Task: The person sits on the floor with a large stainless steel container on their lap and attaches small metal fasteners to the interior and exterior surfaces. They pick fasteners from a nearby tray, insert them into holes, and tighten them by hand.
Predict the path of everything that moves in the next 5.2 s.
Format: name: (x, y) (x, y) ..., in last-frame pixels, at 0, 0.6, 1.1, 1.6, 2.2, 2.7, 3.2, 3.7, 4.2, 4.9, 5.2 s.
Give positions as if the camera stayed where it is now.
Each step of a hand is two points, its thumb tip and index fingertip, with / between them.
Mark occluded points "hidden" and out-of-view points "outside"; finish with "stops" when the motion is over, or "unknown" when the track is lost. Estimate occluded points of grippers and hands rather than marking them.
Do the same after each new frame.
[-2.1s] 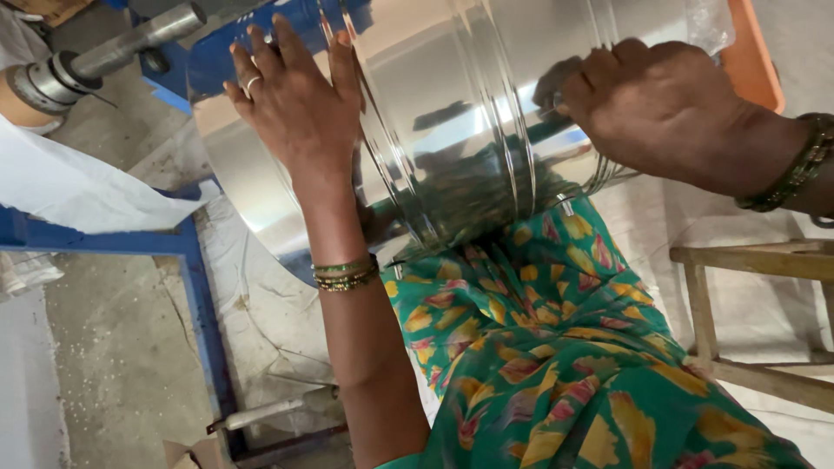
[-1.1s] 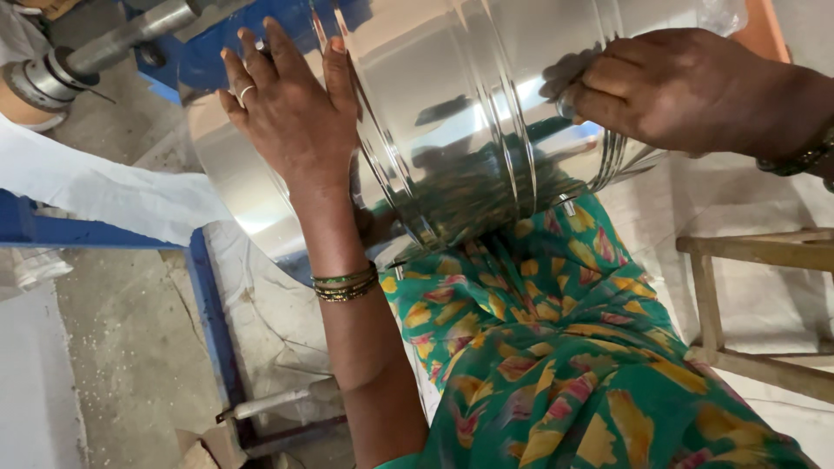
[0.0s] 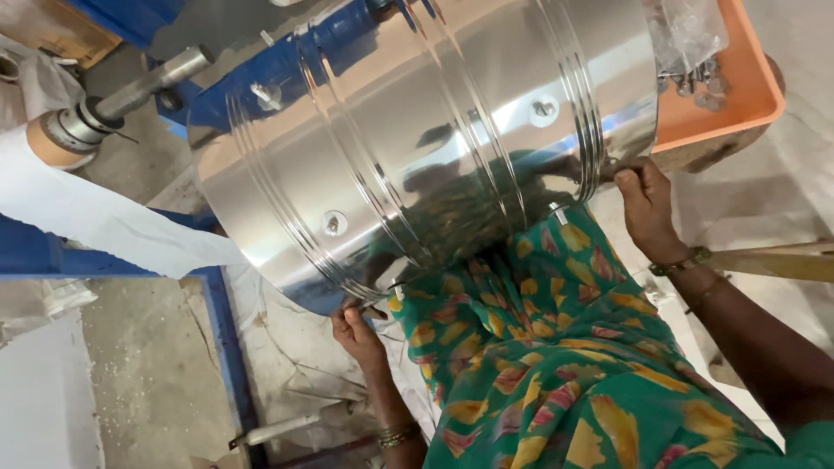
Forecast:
large ribbed stainless steel container: (424, 137) (436, 147) (425, 147) (410, 137) (398, 125) (395, 129) (424, 141) (422, 150) (420, 155) (421, 147) (433, 162)
left hand: (351, 311)/(357, 301) (304, 313)/(314, 310) (353, 297)/(277, 268) (315, 194)/(287, 162) (293, 145)/(272, 117) (294, 159)/(274, 133) (346, 238)/(321, 210) (353, 238)/(327, 211) (358, 235)/(314, 217) (319, 319)/(342, 312) (284, 322)/(306, 327)
right hand: (621, 173)/(617, 173) (639, 154)/(632, 161) (625, 128)/(640, 127) (557, 163)/(548, 116) (517, 83)/(507, 65) (504, 87)/(518, 74) (558, 181)/(585, 166) (570, 176)/(581, 177) (550, 177)/(583, 184) (613, 183)/(605, 173) (638, 155)/(641, 159)

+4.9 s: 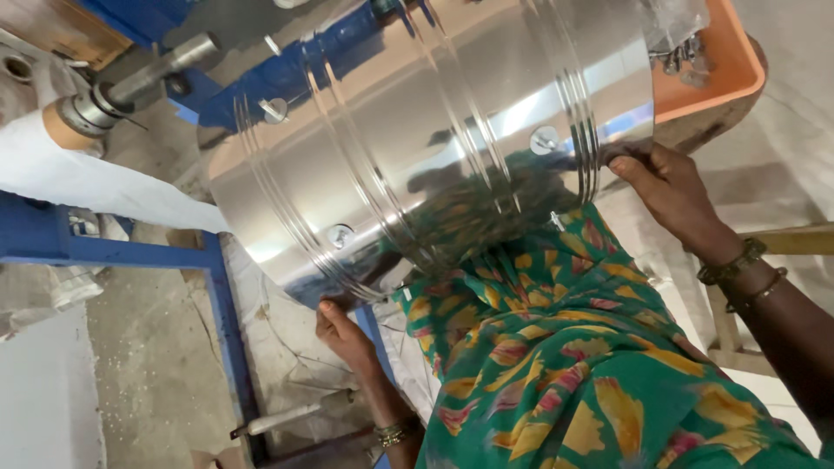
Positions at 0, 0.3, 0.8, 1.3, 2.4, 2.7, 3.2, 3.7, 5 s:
large ribbed stainless steel container: (427, 130) (440, 140) (430, 140) (423, 139) (413, 136) (403, 131) (402, 134) (424, 130) (421, 137)
left hand: (325, 304)/(347, 298) (291, 301)/(313, 308) (276, 265)/(287, 264) (330, 252)/(276, 230) (350, 222)/(336, 190) (337, 198)/(321, 163) (341, 211)/(305, 182) (348, 297)/(350, 287) (319, 250)/(261, 223)
right hand: (618, 163)/(611, 154) (645, 130)/(647, 136) (629, 108)/(655, 72) (590, 193)/(564, 178) (557, 150)/(559, 142) (531, 138)/(522, 110) (604, 136)/(620, 126) (599, 193)/(607, 170) (564, 180)/(550, 158)

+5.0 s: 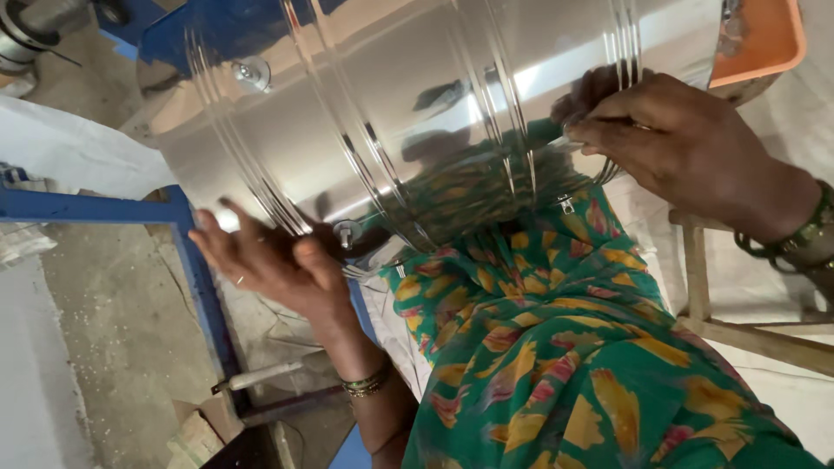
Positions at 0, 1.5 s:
large ribbed stainless steel container: (424, 98) (409, 83)
left hand: (302, 233)/(231, 200) (313, 168)/(284, 114)
right hand: (592, 159)/(579, 131) (585, 61)/(541, 50)

